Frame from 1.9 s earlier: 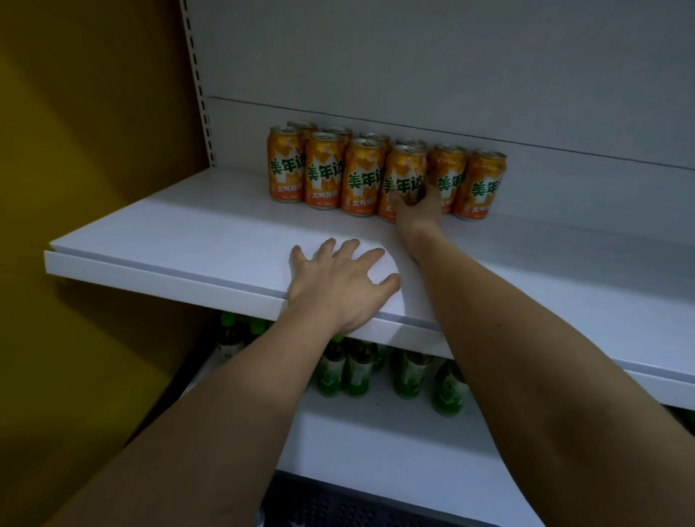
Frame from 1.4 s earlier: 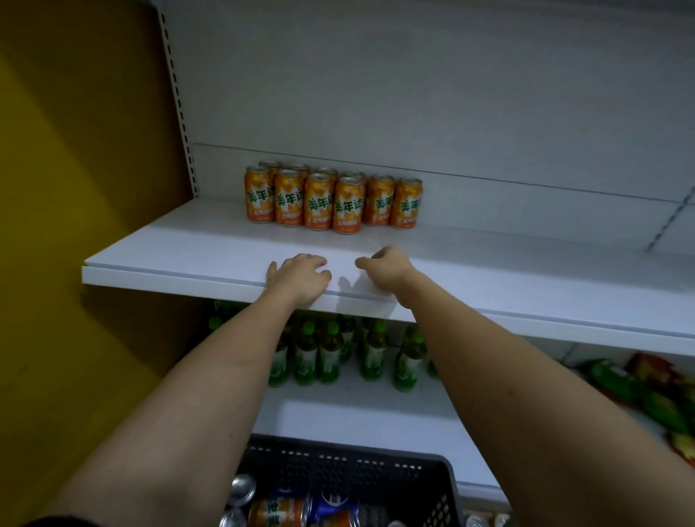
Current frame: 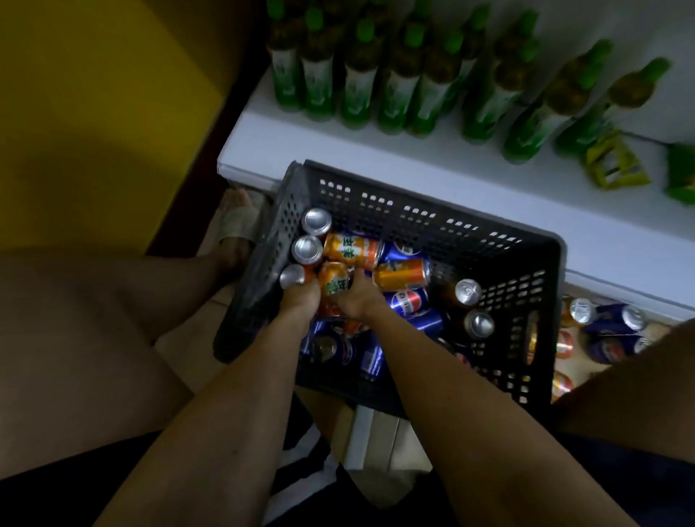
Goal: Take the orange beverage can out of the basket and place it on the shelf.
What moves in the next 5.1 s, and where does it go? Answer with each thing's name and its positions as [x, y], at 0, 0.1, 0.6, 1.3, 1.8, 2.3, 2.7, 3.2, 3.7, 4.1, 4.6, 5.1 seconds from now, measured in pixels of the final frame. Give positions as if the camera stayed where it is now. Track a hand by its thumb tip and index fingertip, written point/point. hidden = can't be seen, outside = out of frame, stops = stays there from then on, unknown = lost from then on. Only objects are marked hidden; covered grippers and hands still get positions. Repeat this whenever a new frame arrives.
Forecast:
orange Mirinda can: [335, 281] [333, 281] [333, 281] [385, 264] [565, 31] outside outside outside outside outside stops
left hand: [316, 273]/[313, 285] [311, 273]/[313, 290] [308, 288]/[310, 295] [352, 259]/[360, 267] outside outside outside outside outside outside outside [406, 177]/[409, 201]
right hand: [319, 298]/[351, 273] [312, 295]/[351, 270] [313, 294]/[349, 271] [365, 289]/[403, 259] outside outside outside outside outside outside outside [415, 220]/[424, 219]

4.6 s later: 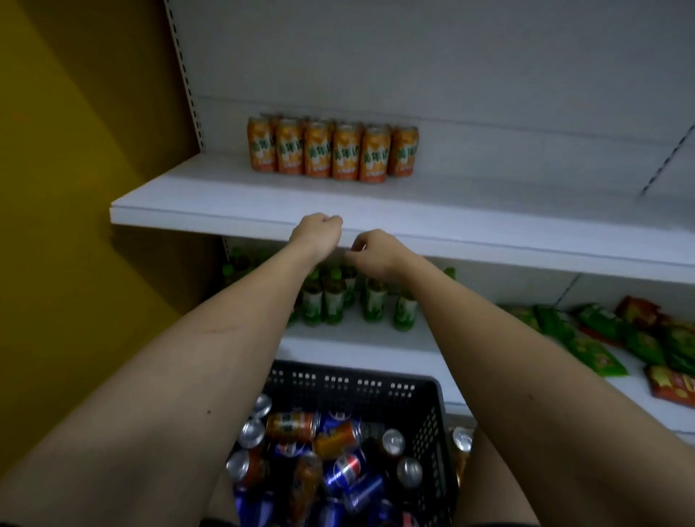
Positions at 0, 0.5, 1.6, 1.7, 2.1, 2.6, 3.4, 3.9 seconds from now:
orange Mirinda can: [305, 484] [305, 484] [303, 463] [306, 459] [332, 400] [393, 262] [405, 170] [399, 157]
left hand: [334, 219]/[336, 236] [309, 358]/[314, 372] [281, 453]/[283, 462] [283, 440]/[286, 449] [295, 366]/[299, 373] [349, 219]/[356, 220] [379, 207]/[373, 195] [382, 207]/[374, 193]
right hand: [345, 252]/[351, 258] [320, 385]/[329, 383] [295, 470]/[312, 463] [301, 465]/[313, 456] [336, 385]/[339, 383] [401, 233]/[389, 242] [401, 145]/[421, 145] [392, 132]/[408, 132]

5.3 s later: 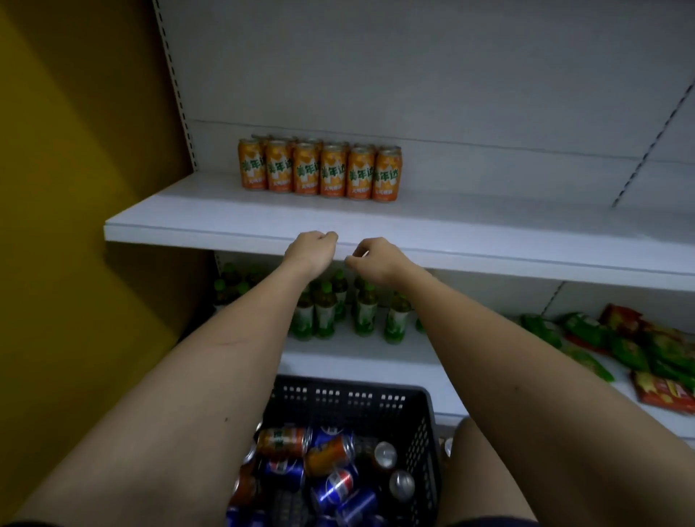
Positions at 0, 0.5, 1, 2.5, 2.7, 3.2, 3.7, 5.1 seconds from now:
orange Mirinda can: [283, 441] [283, 441] [284, 439] [303, 363] [300, 328] [292, 246] [257, 185] [249, 172]
left hand: [331, 233]/[332, 251] [301, 326]/[303, 340] [272, 435]/[276, 448] [269, 333]/[275, 340] [257, 293]/[266, 299] [235, 202]/[239, 198] [231, 210]/[225, 202] [225, 212]/[221, 205]
right hand: [344, 257]/[352, 260] [309, 350]/[320, 359] [287, 451]/[302, 431] [272, 361]/[300, 347] [269, 323]/[297, 312] [274, 227]/[286, 236] [237, 172]/[259, 172] [238, 199]/[253, 207]

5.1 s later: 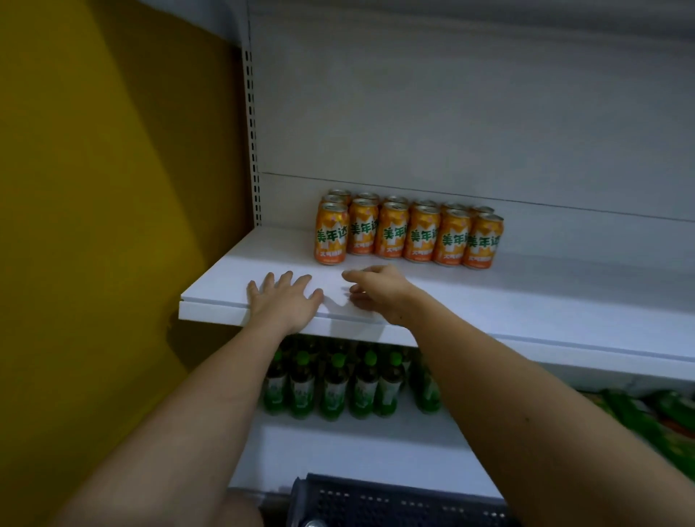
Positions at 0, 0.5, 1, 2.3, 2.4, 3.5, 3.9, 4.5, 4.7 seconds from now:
orange Mirinda can: outside outside outside outside outside [413, 300] [381, 264] [361, 238] [361, 237]
left hand: [319, 286]/[305, 273] [367, 321]/[369, 340] [384, 464]/[386, 486] outside outside [344, 285]/[335, 271] [357, 294]/[344, 273] stops
right hand: [341, 274]/[351, 281] [369, 365]/[380, 375] [389, 491]/[400, 493] outside outside [406, 278]/[411, 280] [386, 232]/[380, 245] [345, 211]/[374, 217] [345, 216]/[372, 216]

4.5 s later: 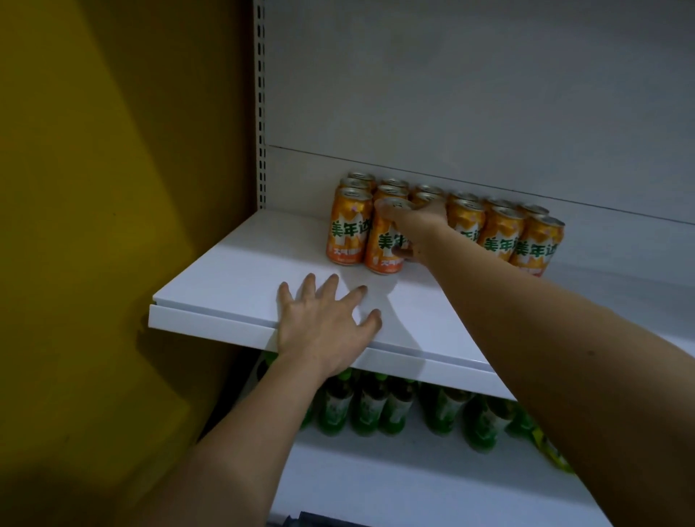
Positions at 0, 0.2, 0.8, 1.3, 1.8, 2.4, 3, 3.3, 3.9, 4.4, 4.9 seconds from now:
orange Mirinda can: outside outside outside outside outside outside outside outside outside [556, 333] [458, 250]
left hand: [377, 308]/[364, 276] [375, 308]/[363, 277] [377, 314]/[358, 288] [458, 437]/[465, 464] outside outside outside outside [493, 383]/[488, 365] [431, 346]/[420, 314] [442, 373]/[426, 306]
right hand: [372, 200]/[406, 210] [371, 207]/[403, 208] [429, 300]/[432, 298] [487, 481]/[492, 499] outside outside outside outside [623, 482]/[622, 490] [574, 263]/[578, 312] [445, 223]/[470, 232]

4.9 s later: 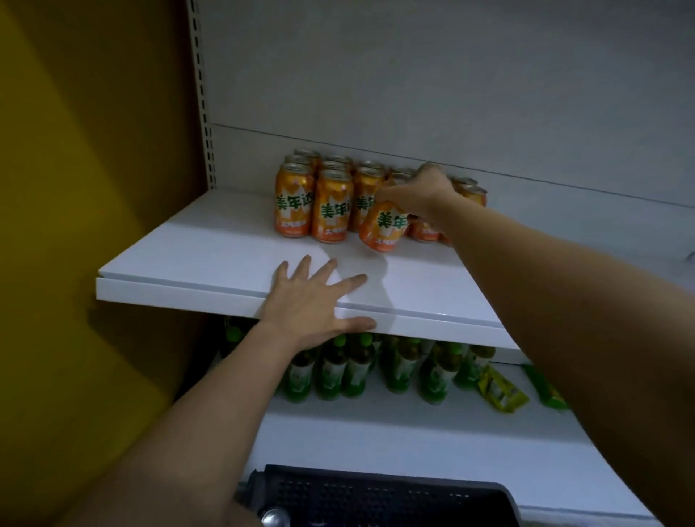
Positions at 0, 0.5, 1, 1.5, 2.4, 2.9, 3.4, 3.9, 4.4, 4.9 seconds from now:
orange Mirinda can: [388, 215] [369, 212] stops
orange Mirinda can: outside outside outside outside outside outside outside outside [433, 435] [449, 329]
left hand: [374, 321]/[364, 268] [374, 320]/[364, 268] [376, 319]/[363, 271] [403, 279]/[403, 312] outside outside outside [391, 506]/[393, 521] [377, 381]/[379, 375] [385, 281]/[377, 263]
right hand: [375, 191]/[399, 199] [357, 194]/[383, 190] [387, 242]/[393, 250] [429, 328]/[432, 327] outside outside outside outside [395, 449]/[408, 426] [412, 328]/[435, 303]

